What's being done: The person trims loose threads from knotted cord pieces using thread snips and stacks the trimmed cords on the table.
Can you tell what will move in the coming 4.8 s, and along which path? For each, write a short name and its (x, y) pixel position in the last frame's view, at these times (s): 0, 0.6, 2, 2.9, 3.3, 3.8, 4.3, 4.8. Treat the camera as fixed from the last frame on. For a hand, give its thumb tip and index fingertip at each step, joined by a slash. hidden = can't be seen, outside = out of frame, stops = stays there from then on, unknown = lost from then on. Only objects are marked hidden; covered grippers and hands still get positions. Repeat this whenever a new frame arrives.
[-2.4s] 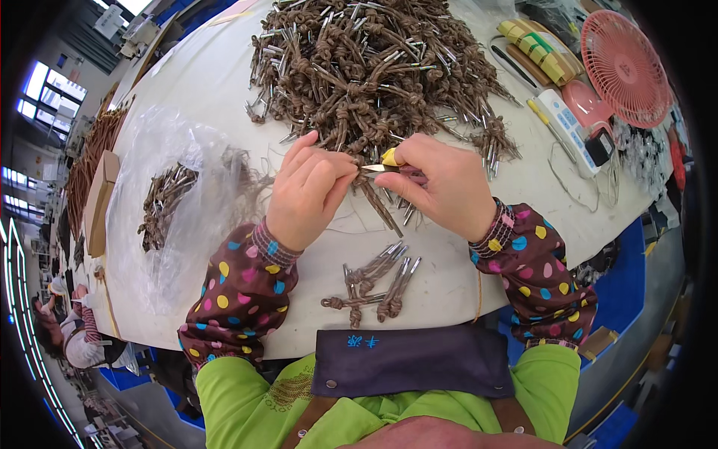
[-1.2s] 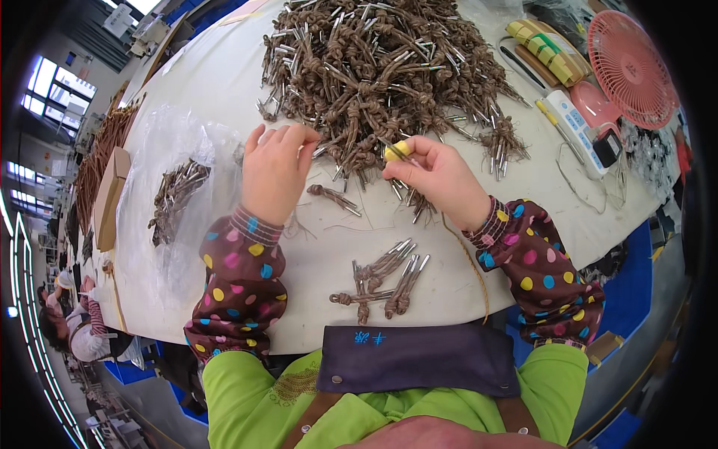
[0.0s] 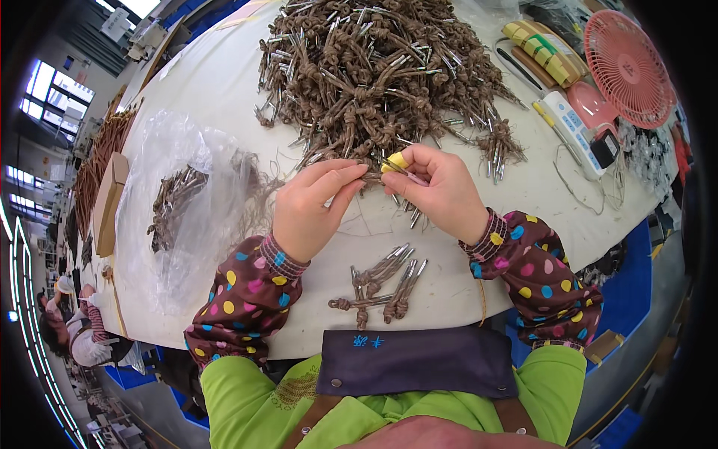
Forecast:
thread snips: (405, 173) (407, 178) (391, 185) (430, 151) (418, 161) (387, 183) stops
brown knotted cord with metal tips: (369, 177) (371, 212) (363, 207) (369, 157) (371, 175) (364, 189) stops
left hand: (357, 182)/(359, 168) (363, 202)/(366, 203) (358, 186)/(361, 183) (347, 179)/(342, 153) (357, 193)/(345, 158) (362, 200)/(354, 162) stops
right hand: (385, 178)/(392, 173) (385, 191)/(391, 159) (370, 200)/(382, 156) (416, 166)/(415, 119) (402, 176)/(411, 144) (393, 194)/(404, 179) stops

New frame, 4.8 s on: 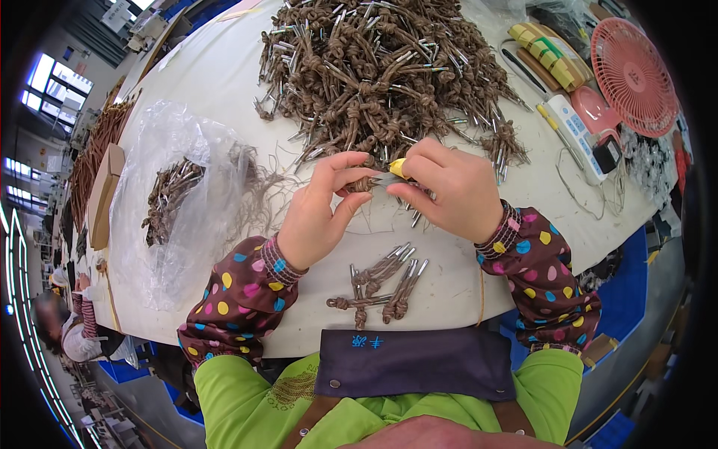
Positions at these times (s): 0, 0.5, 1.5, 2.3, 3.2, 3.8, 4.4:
thread snips: (393, 178) (392, 180) (427, 153) (417, 171) (418, 167) (417, 164) (379, 192)
brown knotted cord with metal tips: (366, 184) (366, 185) (378, 176) (390, 190) (387, 190) (359, 174) (363, 181)
left hand: (361, 197)/(356, 157) (364, 196)/(361, 158) (359, 191)/(358, 157) (384, 219)/(383, 162) (374, 204)/(375, 196) (345, 185)/(349, 178) (351, 189)/(356, 182)
right hand: (396, 189)/(411, 173) (396, 191)/(412, 177) (404, 170)/(414, 140) (393, 181)/(401, 179) (390, 177)/(391, 166) (405, 168)/(419, 141) (381, 204)/(407, 190)

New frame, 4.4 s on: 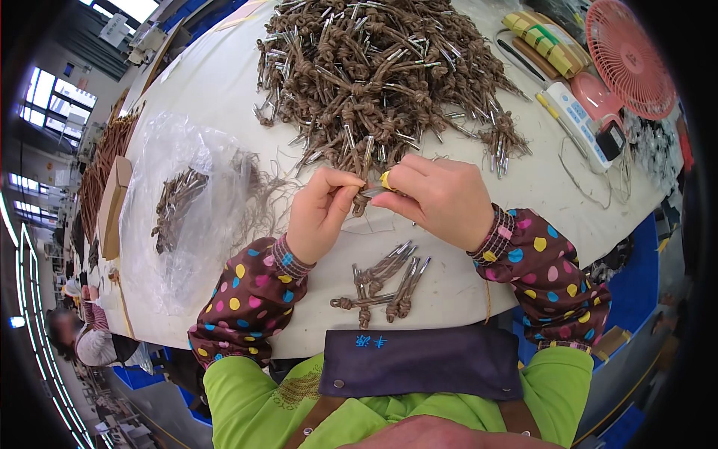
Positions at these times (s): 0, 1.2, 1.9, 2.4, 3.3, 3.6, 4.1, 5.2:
thread snips: (377, 192) (415, 158) (409, 173) (426, 150) (388, 177) (375, 184) (396, 162) (428, 139)
brown knotted cord with metal tips: (362, 181) (388, 182) (441, 243) stops
brown knotted cord with metal tips: hidden hidden hidden hidden (362, 206) (362, 206) (372, 199) (374, 175)
left hand: (350, 189)/(354, 182) (293, 171)/(296, 149) (348, 255)/(366, 221) (380, 188)/(378, 168) (349, 214)/(339, 192) (346, 216)/(332, 200) (345, 214)/(326, 200) (341, 187)/(334, 178)
right hand: (379, 203)/(404, 188) (392, 175)/(398, 155) (395, 181)/(398, 159) (428, 155)/(426, 135) (390, 192)/(395, 159) (386, 192)/(382, 174) (386, 178)/(384, 157) (409, 145)/(411, 129)

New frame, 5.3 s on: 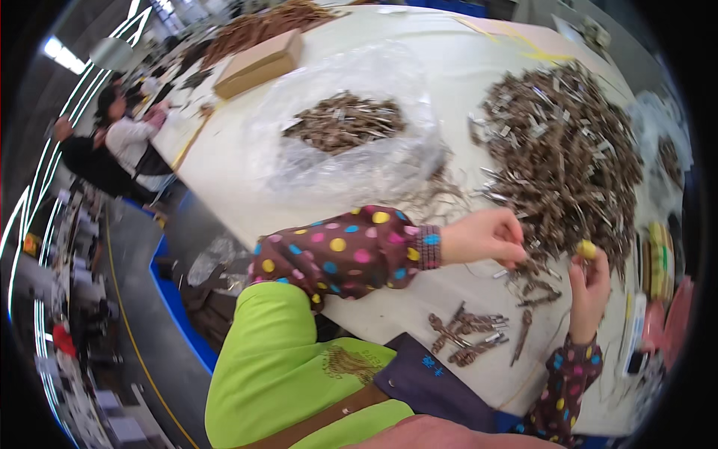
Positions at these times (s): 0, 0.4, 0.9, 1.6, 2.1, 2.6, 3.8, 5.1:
thread snips: (583, 265) (551, 280) (548, 280) hidden hidden (541, 272) (529, 271) (531, 262)
brown knotted cord with metal tips: (535, 267) (537, 265) (533, 267) (532, 262) (528, 260) (523, 258) (516, 252) (517, 251)
left hand: (522, 255)/(518, 243) (519, 268)/(521, 252) (515, 274)/(521, 259) (588, 434)/(603, 424) unknown
right hand: (566, 269)/(579, 251) (539, 281)/(547, 269) (535, 281)/(545, 266) (536, 272)/(546, 265) (538, 276)/(548, 266) (528, 272)/(541, 257) (516, 266)/(525, 253) (522, 266)/(541, 262)

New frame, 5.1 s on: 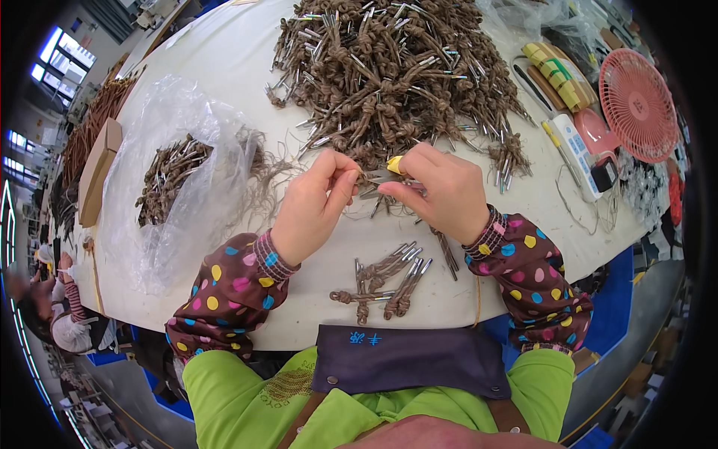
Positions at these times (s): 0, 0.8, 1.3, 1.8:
left hand: (352, 175)/(351, 174) (341, 162)/(350, 164) (355, 186)/(365, 163) (349, 178)/(369, 164)
right hand: (386, 190)/(405, 171) (381, 191)/(390, 171) (382, 190)/(392, 186) (379, 191)/(390, 191)

